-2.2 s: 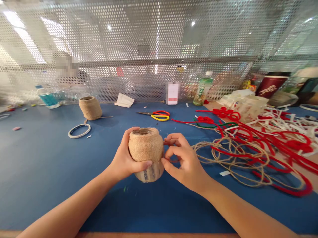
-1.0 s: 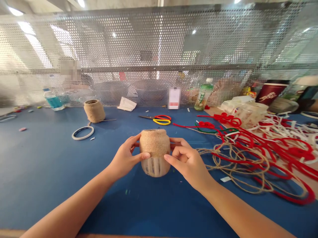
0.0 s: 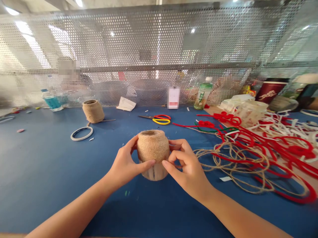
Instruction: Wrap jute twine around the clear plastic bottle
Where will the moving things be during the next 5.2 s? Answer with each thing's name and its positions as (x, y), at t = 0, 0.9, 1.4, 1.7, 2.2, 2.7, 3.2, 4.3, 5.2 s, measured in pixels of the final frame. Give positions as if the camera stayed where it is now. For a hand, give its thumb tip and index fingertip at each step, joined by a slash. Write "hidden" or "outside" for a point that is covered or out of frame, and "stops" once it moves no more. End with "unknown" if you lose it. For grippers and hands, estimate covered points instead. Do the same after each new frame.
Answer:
left hand: (155, 160)/(144, 135) (157, 167)/(139, 131) (154, 164)/(138, 131) (153, 164)/(140, 132) (153, 167)/(137, 129) (156, 165)/(133, 127) (156, 165)/(135, 127) (155, 163)/(137, 129) (154, 166)/(138, 130)
right hand: (164, 161)/(172, 170) (163, 163)/(167, 172) (164, 167)/(167, 173) (164, 165)/(167, 173) (164, 164)/(167, 173) (162, 166)/(163, 172) (164, 165)/(165, 171) (166, 162)/(167, 168) (162, 162)/(168, 169)

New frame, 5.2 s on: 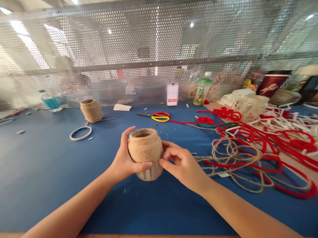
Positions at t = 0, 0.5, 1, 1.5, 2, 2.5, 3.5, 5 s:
left hand: (152, 164)/(135, 128) (150, 157)/(142, 130) (151, 161)/(137, 127) (150, 161)/(138, 133) (149, 160)/(138, 132) (153, 166)/(137, 130) (150, 162)/(137, 128) (151, 162)/(136, 129)

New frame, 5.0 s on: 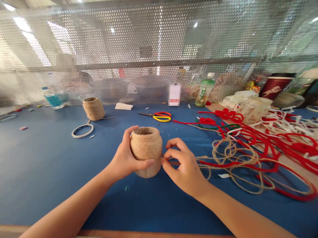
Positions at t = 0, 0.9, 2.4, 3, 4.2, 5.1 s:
left hand: (153, 161)/(138, 127) (152, 164)/(138, 125) (155, 161)/(134, 122) (152, 159)/(134, 123) (152, 163)/(143, 129) (155, 162)/(141, 127)
right hand: (164, 158)/(165, 164) (156, 163)/(164, 166) (159, 161)/(160, 166) stops

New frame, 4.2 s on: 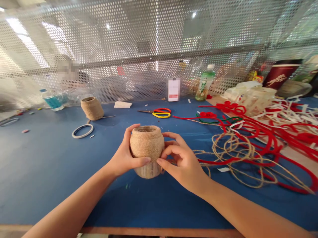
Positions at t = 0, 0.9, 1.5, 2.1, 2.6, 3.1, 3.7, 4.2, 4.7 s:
loose jute twine: (234, 153) (231, 154) (230, 154) (230, 154) (231, 154) (231, 154) (233, 154) (232, 158) (233, 162)
left hand: (151, 161)/(141, 126) (154, 160)/(139, 125) (150, 159)/(139, 126) (152, 160)/(134, 122) (151, 157)/(136, 124) (151, 158)/(137, 126) (152, 158)/(133, 121) (149, 156)/(133, 123) (148, 156)/(134, 125)
right hand: (159, 158)/(163, 162) (159, 158)/(164, 163) (162, 157)/(166, 162) (160, 157)/(165, 162) (159, 158)/(167, 165) (162, 155)/(166, 163) (160, 157)/(163, 163) (175, 133)/(172, 138) (192, 159)/(194, 165)

